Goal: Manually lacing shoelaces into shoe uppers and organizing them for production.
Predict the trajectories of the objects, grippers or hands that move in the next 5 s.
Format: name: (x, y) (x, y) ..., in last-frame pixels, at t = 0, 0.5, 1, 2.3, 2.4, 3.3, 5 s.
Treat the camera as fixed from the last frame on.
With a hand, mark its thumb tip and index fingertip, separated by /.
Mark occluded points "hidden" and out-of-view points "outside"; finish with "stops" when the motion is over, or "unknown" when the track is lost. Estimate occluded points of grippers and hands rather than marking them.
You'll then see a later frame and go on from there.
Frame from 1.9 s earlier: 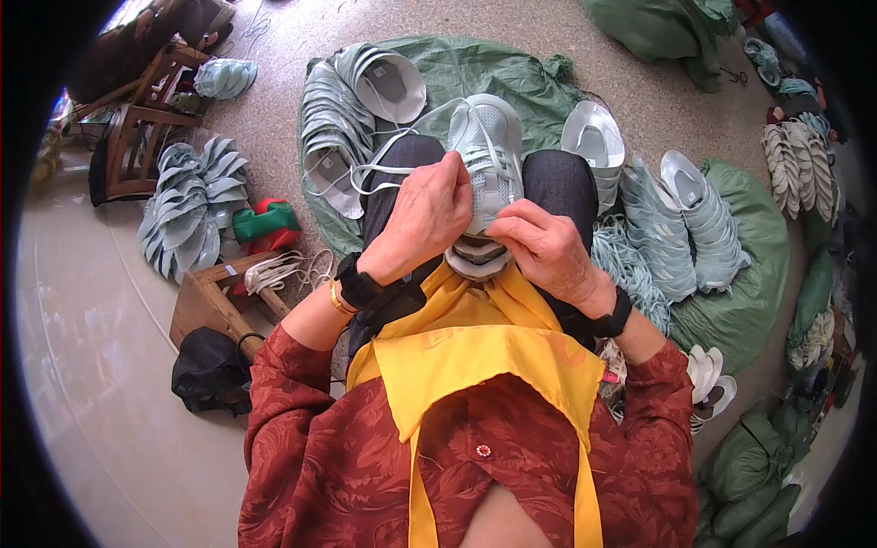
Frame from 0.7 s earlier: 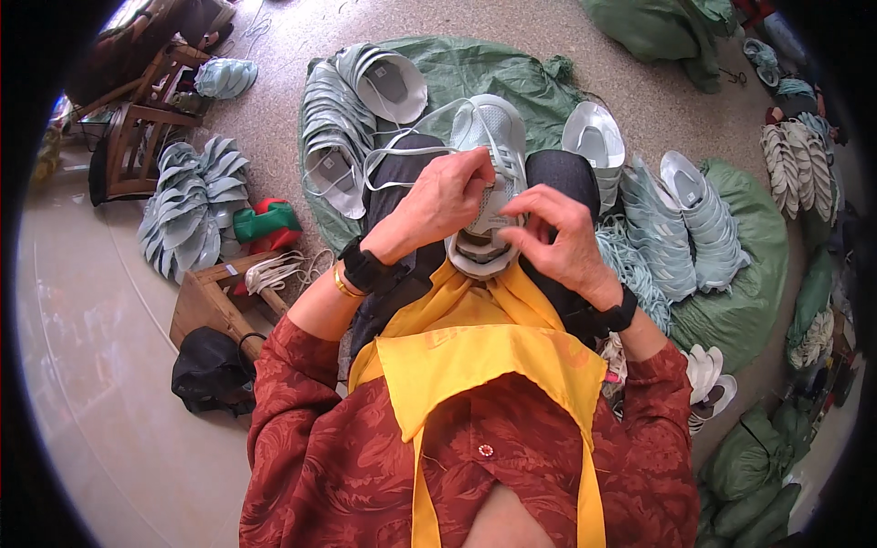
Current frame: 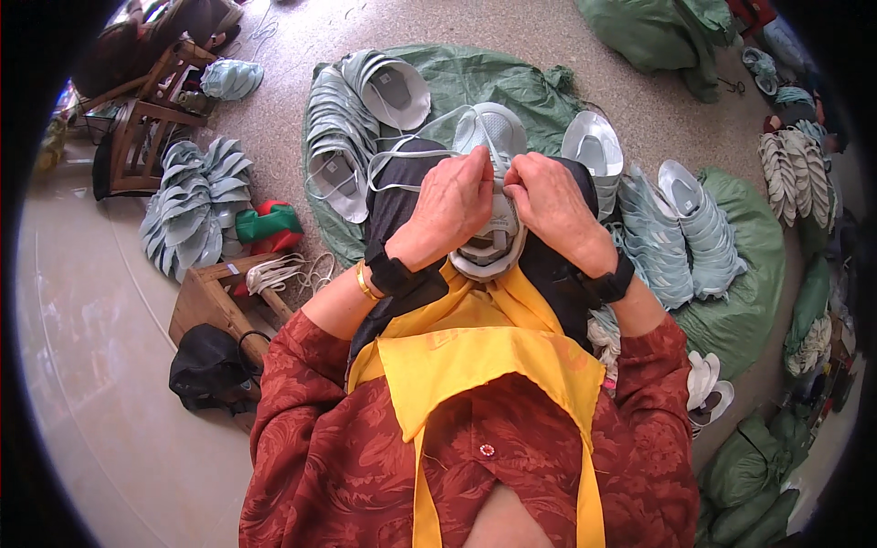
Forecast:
pale blue flat shoelace: (473, 153) (499, 179) (506, 184) (497, 175) (493, 182) (496, 185) (500, 187)
left hand: (486, 176)/(483, 172) (461, 167)/(451, 168) (470, 171)/(467, 172) (484, 189)/(484, 174) (487, 191)/(482, 180) (451, 192)/(442, 182) (489, 208)/(479, 199)
right hand: (512, 183)/(519, 180) (611, 179)/(597, 176) (724, 220)/(720, 209) (515, 171)/(499, 167) (496, 171)/(482, 175) (558, 200)/(553, 193) (517, 206)/(520, 199)

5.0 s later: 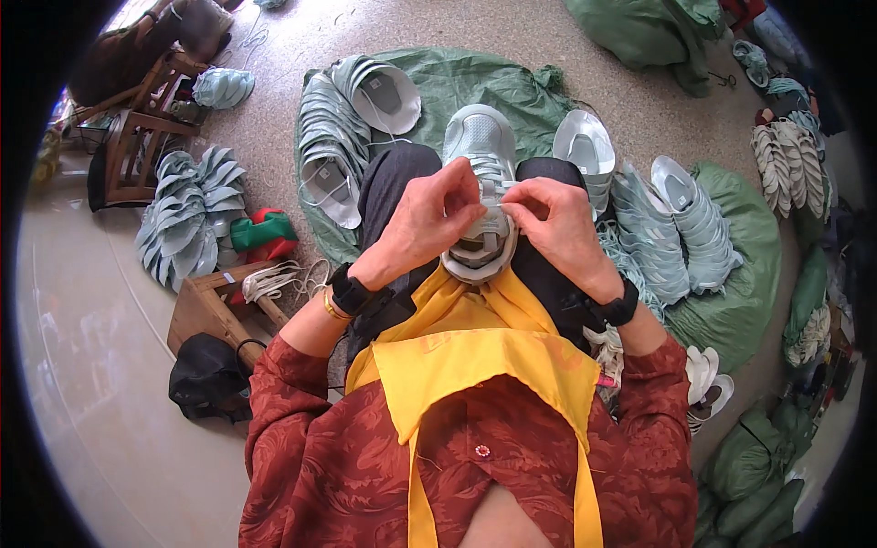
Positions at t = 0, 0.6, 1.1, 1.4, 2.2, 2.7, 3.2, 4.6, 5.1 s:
pale blue flat shoelace: (491, 189) (487, 182) (490, 180) (487, 178) (487, 177) (482, 182) (470, 187) (478, 184) (479, 183)
left hand: (480, 210)/(469, 202) (470, 204)/(463, 199) (470, 193)/(468, 186) (470, 189)/(469, 182) (472, 187)/(471, 181) (326, 185)/(319, 189) (267, 232)/(258, 230) (303, 246)/(297, 244) (238, 239)/(234, 240)
right hand: (508, 207)/(511, 200) (514, 193)/(519, 193) (510, 188)/(515, 188) (500, 188)/(501, 191) (501, 185)/(505, 184) (546, 177)/(550, 175) (526, 195)/(526, 179) (660, 220)/(657, 214) (681, 233)/(678, 227)

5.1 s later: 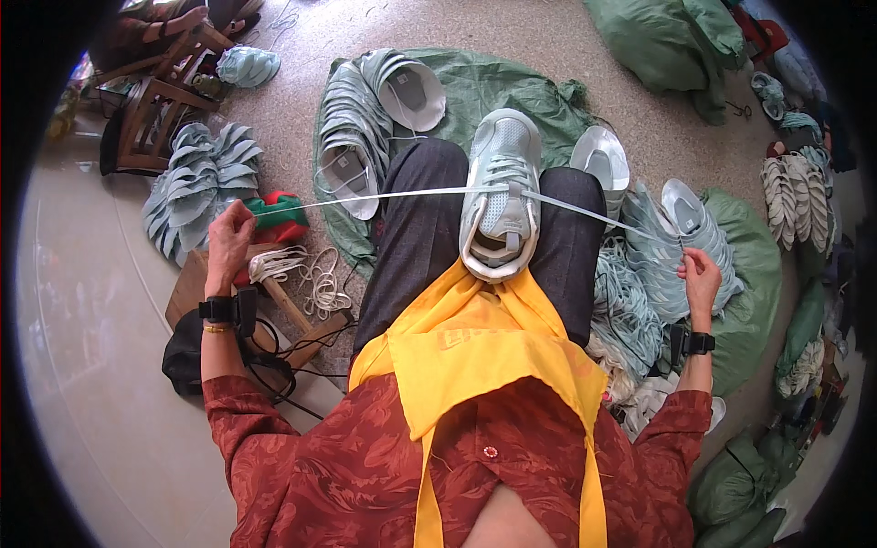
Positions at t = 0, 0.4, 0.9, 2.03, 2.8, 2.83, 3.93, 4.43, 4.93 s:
left hand: (252, 218)/(247, 218) (245, 215)/(242, 213) (254, 54)/(256, 56) (455, 204)/(448, 205) (464, 188)/(458, 188) (465, 189)/(458, 188) (485, 203)/(468, 191) (470, 199)/(469, 186) (470, 197)/(468, 186)
right hand: (688, 254)/(685, 247) (676, 260)/(674, 263) (714, 160)/(707, 155) (543, 198)/(544, 194) (541, 199)/(541, 196) (541, 199)/(541, 196) (547, 212)/(548, 196) (549, 215)/(540, 204) (508, 232)/(511, 224)

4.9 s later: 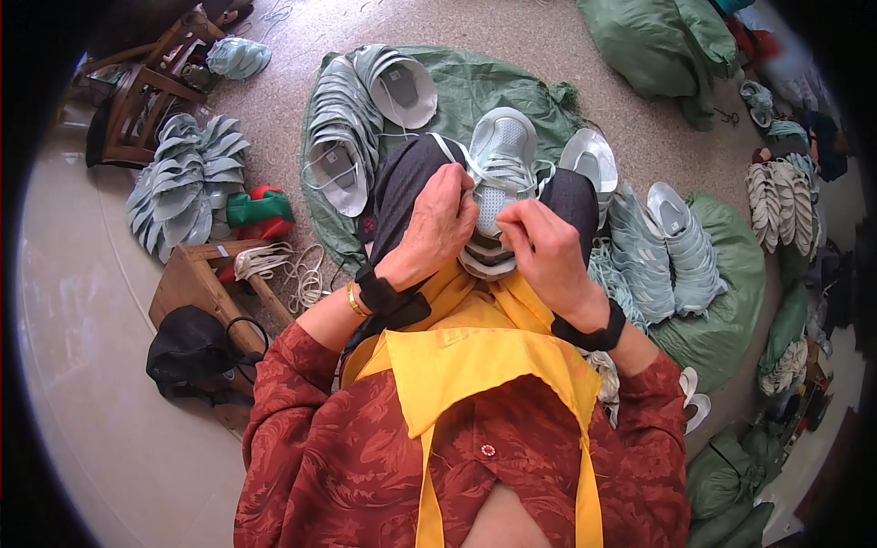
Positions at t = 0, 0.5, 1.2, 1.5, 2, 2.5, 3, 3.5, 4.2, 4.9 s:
pale blue flat shoelace: (500, 173) (491, 169) (535, 188) (506, 198) stops
left hand: (467, 195)/(466, 183) (468, 192)/(462, 186) (516, 206)/(513, 204) (438, 184)/(429, 206) (421, 196)/(415, 180) (464, 190)/(460, 182) (458, 200)/(452, 191) (453, 174)/(444, 167) (464, 159)/(454, 178) (464, 193)/(455, 186)
right hand: (505, 230)/(509, 222) (496, 198)/(501, 195) (592, 171)/(583, 190) (614, 233)/(614, 249) (556, 218)/(560, 206) (539, 202)/(538, 201) (555, 188)/(552, 183) (558, 192)/(555, 190) (560, 198)/(558, 195) (591, 242)/(594, 253)

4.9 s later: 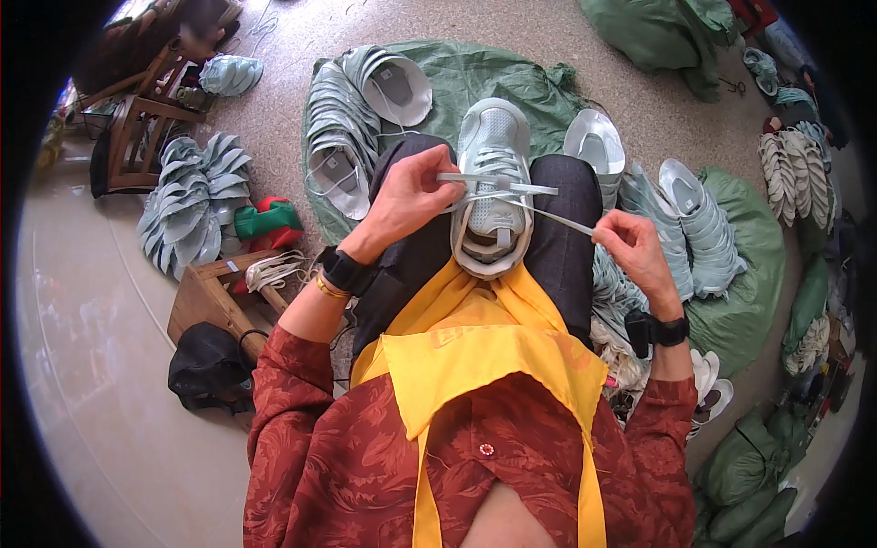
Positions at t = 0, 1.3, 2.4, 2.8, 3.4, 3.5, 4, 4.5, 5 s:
left hand: (458, 190)/(447, 184) (459, 186)/(448, 187) (462, 204)/(439, 190) (448, 190)/(424, 183) (447, 214)/(433, 206) (447, 214)/(433, 207) (451, 189)/(444, 186) (434, 212)/(428, 207) (387, 207)/(380, 203)
right hand: (595, 230)/(599, 242) (594, 217)/(607, 229) (548, 184)/(547, 172) (545, 180)/(540, 171) (552, 203)/(558, 194) (544, 213)/(549, 202) (537, 216)/(540, 206) (546, 213)/(548, 208) (601, 218)/(600, 211)

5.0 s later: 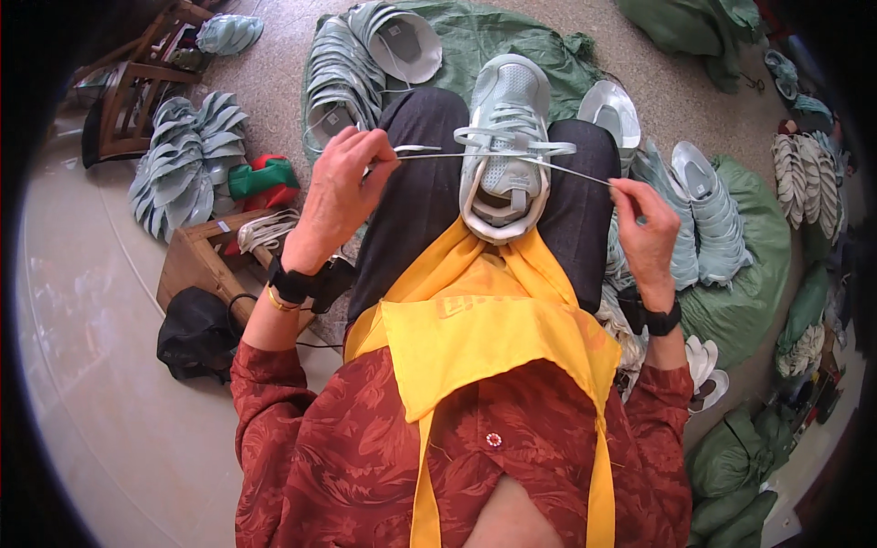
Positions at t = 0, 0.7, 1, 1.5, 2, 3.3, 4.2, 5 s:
pale blue flat shoelace: (507, 148) (504, 146) (507, 150) (525, 148) (518, 142) (508, 135) (518, 143) (513, 143)
left hand: (390, 162)/(383, 157) (313, 186)/(305, 180) (313, 189)/(308, 182) (371, 49)/(363, 53) (454, 168)/(442, 170) (458, 146)/(451, 149) (461, 151)/(452, 152) (360, 75)/(354, 72)
right hand: (619, 190)/(619, 182) (660, 217)/(657, 208) (647, 216)/(645, 213) (676, 152)/(668, 157) (594, 187)/(586, 181) (597, 170)/(597, 162) (741, 160)/(746, 147) (725, 182)/(727, 170)

